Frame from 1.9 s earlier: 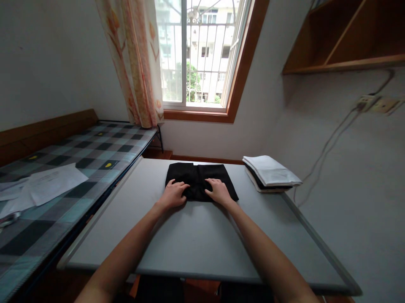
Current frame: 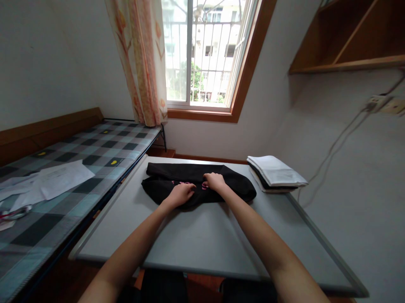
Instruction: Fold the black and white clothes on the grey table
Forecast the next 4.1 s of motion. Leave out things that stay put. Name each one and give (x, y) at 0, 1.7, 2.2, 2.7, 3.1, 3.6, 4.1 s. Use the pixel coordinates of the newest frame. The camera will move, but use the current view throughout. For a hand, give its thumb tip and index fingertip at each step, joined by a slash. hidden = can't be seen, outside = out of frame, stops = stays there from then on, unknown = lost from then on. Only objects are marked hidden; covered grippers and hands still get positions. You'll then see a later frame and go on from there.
black T-shirt with pink lettering: (197, 183) (204, 170) (212, 161) (222, 153) (228, 161) (195, 189) (153, 182)
left hand: (193, 192)/(197, 189) (196, 143)/(195, 146) (203, 148)/(203, 132) (210, 185)/(206, 158) (182, 181)/(194, 184) (195, 163)/(182, 138) (154, 184)/(160, 171)
right hand: (204, 183)/(205, 179) (229, 157)/(225, 150) (225, 141)/(224, 140) (232, 129)/(230, 126) (247, 133)/(249, 133) (202, 154)/(198, 151) (259, 166)/(266, 159)

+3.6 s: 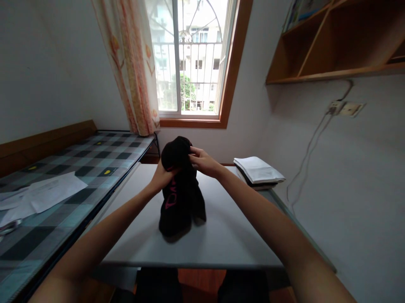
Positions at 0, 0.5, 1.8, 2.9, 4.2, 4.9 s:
black T-shirt with pink lettering: (180, 187) (146, 185) (135, 183) stops
cream white T-shirt: (258, 169) (258, 169) (198, 179) (192, 186) (196, 186) (197, 175)
left hand: (182, 166)/(170, 144) (146, 188)/(152, 176) (195, 174)/(188, 168) (174, 181)/(178, 182) (187, 197)/(186, 199) (146, 169)/(147, 171)
right hand: (185, 156)/(182, 154) (243, 166)/(249, 160) (207, 163)/(208, 169) (205, 181)/(204, 181) (199, 189)/(196, 183) (237, 143)/(234, 145)

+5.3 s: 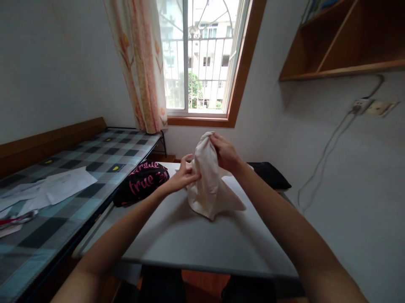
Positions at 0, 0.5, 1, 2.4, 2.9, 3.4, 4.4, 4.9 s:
cream white T-shirt: (209, 179) (162, 188) (149, 190) (137, 203) stops
plain black T-shirt: (271, 175) (271, 175) (271, 175) (213, 149) (198, 190) (203, 199) (206, 206) (175, 166)
right hand: (208, 134)/(209, 138) (231, 138)/(230, 139) (241, 167)/(240, 166) (231, 138)/(225, 139) (230, 165)/(228, 162) (205, 181)/(203, 179) (215, 196)/(217, 196) (227, 154)/(224, 155)

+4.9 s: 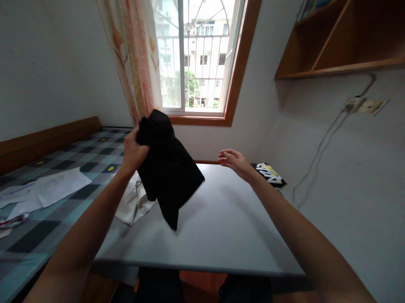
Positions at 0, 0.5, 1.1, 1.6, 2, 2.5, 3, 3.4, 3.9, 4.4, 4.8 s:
plain black T-shirt: (167, 166) (145, 176) (128, 175) stops
black T-shirt with white and yellow print: (270, 175) (264, 174) (260, 175) (215, 154) (197, 185) (195, 201) (190, 188) (197, 201) (196, 202) (196, 177) (188, 203)
left hand: (151, 142)/(152, 132) (149, 184)/(152, 166) (152, 164)/(149, 159) (196, 178)/(191, 158) (192, 182)/(199, 173) (190, 177)/(198, 178) (179, 163)/(179, 165) (177, 159)/(178, 161) (168, 158)/(168, 165) (153, 147)/(162, 155) (184, 168)/(181, 158)
right hand: (223, 153)/(221, 154) (253, 179)/(263, 172) (261, 171)/(262, 172) (236, 138)/(233, 143) (218, 161)/(218, 155) (205, 192)/(201, 183) (212, 174)/(205, 172) (219, 175)/(212, 174) (210, 174)/(214, 178) (236, 145)/(235, 147) (204, 151)/(199, 150)

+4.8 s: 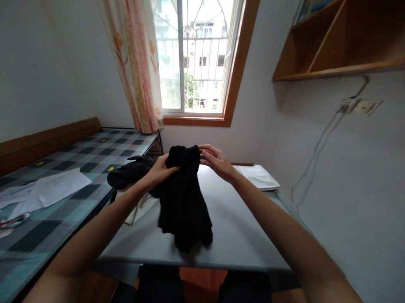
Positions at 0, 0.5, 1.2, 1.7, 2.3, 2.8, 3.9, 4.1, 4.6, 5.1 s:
black T-shirt with white and yellow print: (185, 196) (148, 170) (123, 170) stops
white T-shirt: (258, 177) (259, 178) (233, 182) (216, 188) (219, 180) (202, 178) (215, 182) (211, 176) (204, 184) (150, 175)
left hand: (183, 168)/(180, 159) (152, 156)/(148, 142) (170, 169)/(171, 165) (196, 192)/(199, 187) (184, 175)/(183, 176) (183, 161)/(184, 157) (195, 170)/(192, 175) (188, 156)/(185, 159) (206, 166)/(202, 145) (157, 158)/(148, 145)
right hand: (202, 151)/(197, 150) (243, 173)/(250, 168) (234, 169)/(236, 175) (237, 180)/(236, 176) (254, 168)/(253, 165) (201, 177)/(200, 172) (245, 137)/(240, 145) (240, 142)/(239, 145) (212, 151)/(208, 148) (221, 168)/(219, 168)

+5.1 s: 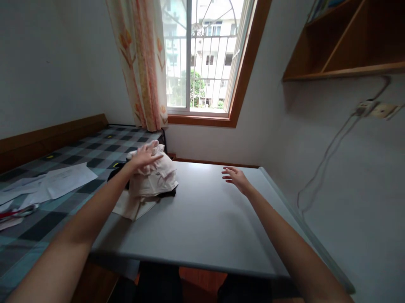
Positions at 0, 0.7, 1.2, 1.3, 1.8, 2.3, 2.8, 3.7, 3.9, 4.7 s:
white T-shirt: (154, 173) (153, 172) (153, 172) (153, 172) (153, 172) (153, 172) (153, 172) (158, 173) (157, 173) (212, 195)
left hand: (161, 156)/(153, 143) (203, 188)/(205, 182) (206, 200)/(205, 189) stops
right hand: (225, 170)/(224, 169) (232, 186)/(229, 185) (227, 189)/(234, 182) (227, 190)/(234, 183) unknown

